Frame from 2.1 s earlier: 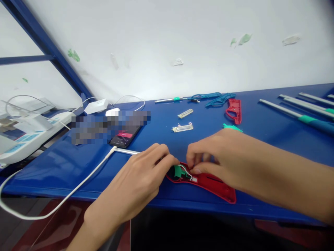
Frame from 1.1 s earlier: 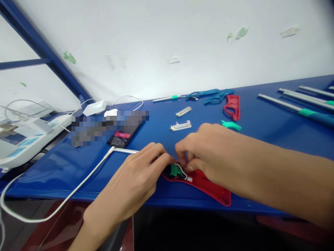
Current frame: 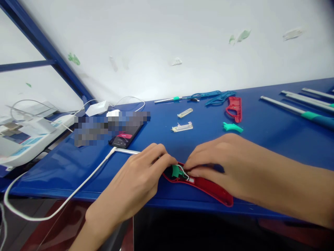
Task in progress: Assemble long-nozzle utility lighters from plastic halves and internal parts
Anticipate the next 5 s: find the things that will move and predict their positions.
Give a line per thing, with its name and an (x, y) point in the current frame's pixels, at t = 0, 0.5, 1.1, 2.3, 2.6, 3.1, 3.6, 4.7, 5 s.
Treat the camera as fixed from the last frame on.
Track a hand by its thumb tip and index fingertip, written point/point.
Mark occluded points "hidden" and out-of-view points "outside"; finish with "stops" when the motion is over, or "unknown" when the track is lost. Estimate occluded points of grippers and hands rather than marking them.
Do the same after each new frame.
red lighter half with metal nozzle and green trigger: (190, 179) (189, 180) (189, 179) (181, 175) (183, 174) (185, 175) (186, 174) stops
right hand: (191, 167)/(186, 178) (191, 167)/(187, 174) (187, 159)/(187, 166) (200, 176)/(195, 186) (203, 174)/(200, 185) (211, 168)/(201, 180) (203, 167)/(193, 171) (202, 162)/(181, 159) (200, 164)/(182, 159)

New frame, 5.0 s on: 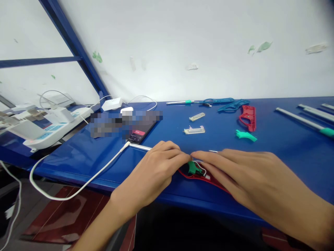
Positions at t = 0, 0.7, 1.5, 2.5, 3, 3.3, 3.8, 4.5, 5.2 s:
left hand: (174, 158)/(192, 165) (169, 158)/(194, 160) (169, 157)/(190, 159) (171, 158)/(188, 161) (172, 157)/(190, 160) (173, 157)/(190, 161) (173, 157)/(190, 160) (172, 158)/(190, 160) (196, 172)/(195, 166)
right hand: (213, 165)/(195, 159) (211, 165)/(195, 160) (209, 167)/(199, 163) (211, 162)/(200, 162) (209, 160)/(198, 161) (208, 159)/(201, 163) (206, 159)/(205, 162) stops

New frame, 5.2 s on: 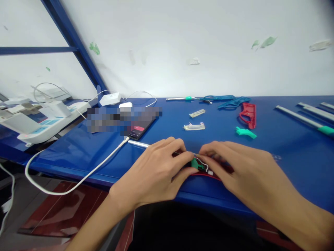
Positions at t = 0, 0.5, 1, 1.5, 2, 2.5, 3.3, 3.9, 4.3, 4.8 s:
red lighter half with metal nozzle and green trigger: (202, 169) (202, 169) (202, 169) (202, 168) (198, 167) (197, 165) (205, 164) stops
clear fuel tank with white valve: (194, 127) (194, 127) (194, 127) (194, 127) (194, 127) (194, 127) (194, 127) (194, 127) (194, 127) (204, 112)
left hand: (196, 168)/(194, 162) (195, 166)/(197, 165) (195, 166)/(198, 163) (196, 167)/(196, 161) (195, 165)/(195, 158) (192, 164)/(190, 148) (195, 163)/(196, 160) (198, 167)/(201, 160) (197, 166)/(200, 158) (178, 126)/(182, 129)
right hand: (205, 155)/(203, 157) (204, 155)/(204, 159) (208, 156)/(206, 162) (209, 160)/(206, 164) (210, 168)/(201, 164) (210, 170)/(198, 165) (271, 130)/(264, 130) (225, 109)/(224, 113) (210, 114)/(206, 113) (207, 114)/(204, 112)

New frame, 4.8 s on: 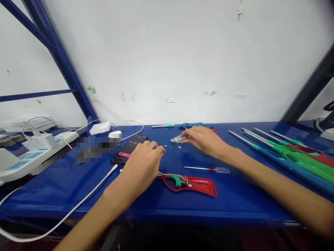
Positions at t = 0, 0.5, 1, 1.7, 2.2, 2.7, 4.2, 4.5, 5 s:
clear fuel tank with white valve: (180, 139) (185, 136) (184, 139) (185, 138) (186, 137) (185, 137) (184, 140) (187, 131) (188, 132)
left hand: (161, 152)/(165, 154) (169, 147)/(168, 141) (173, 146)/(171, 139) (179, 134)/(179, 132) unknown
right hand: (183, 141)/(181, 139) (186, 138)/(183, 137) (184, 142)/(181, 140) (184, 141)/(181, 140) (185, 140)/(182, 139) (185, 140)/(181, 139) (183, 144)/(177, 142) (187, 134)/(181, 130) (189, 136)/(182, 131)

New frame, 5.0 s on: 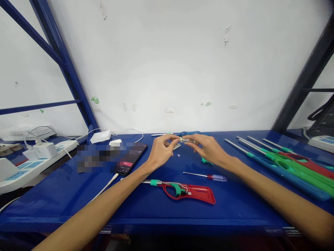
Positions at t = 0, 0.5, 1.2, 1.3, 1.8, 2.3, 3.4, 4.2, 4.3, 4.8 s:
red lighter half with metal nozzle and green trigger: (183, 190) (183, 190) (183, 190) (183, 190) (186, 192) (195, 195) (186, 199) stops
clear fuel tank with white valve: (186, 141) (187, 142) (204, 152) (207, 168) (201, 188) hidden (195, 186) stops
left hand: (179, 139)/(181, 140) (180, 141)/(181, 142) (180, 156)/(183, 160) (180, 163)/(183, 169) (183, 180)/(181, 188) (180, 190)/(183, 192) (181, 185)/(187, 189) stops
right hand: (187, 144)/(181, 140) (188, 144)/(181, 140) (210, 149)/(204, 153) (212, 164)/(205, 167) (206, 187)/(201, 189) (207, 190)/(199, 188) (202, 187)/(194, 186) stops

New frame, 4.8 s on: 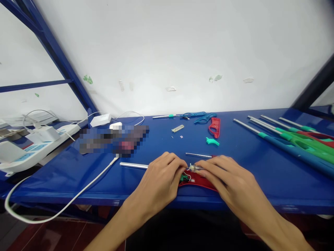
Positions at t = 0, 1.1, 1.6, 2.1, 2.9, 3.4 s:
clear fuel tank with white valve: (196, 168) (195, 168) (196, 172) (197, 175) stops
left hand: (182, 167)/(187, 171) (183, 166)/(189, 170) (185, 187)/(186, 170) (186, 185)/(189, 172) stops
right hand: (205, 170)/(194, 167) (203, 171)/(195, 166) (203, 172)/(194, 172) (204, 177)/(194, 172) (204, 181)/(193, 175) (206, 187)/(193, 174)

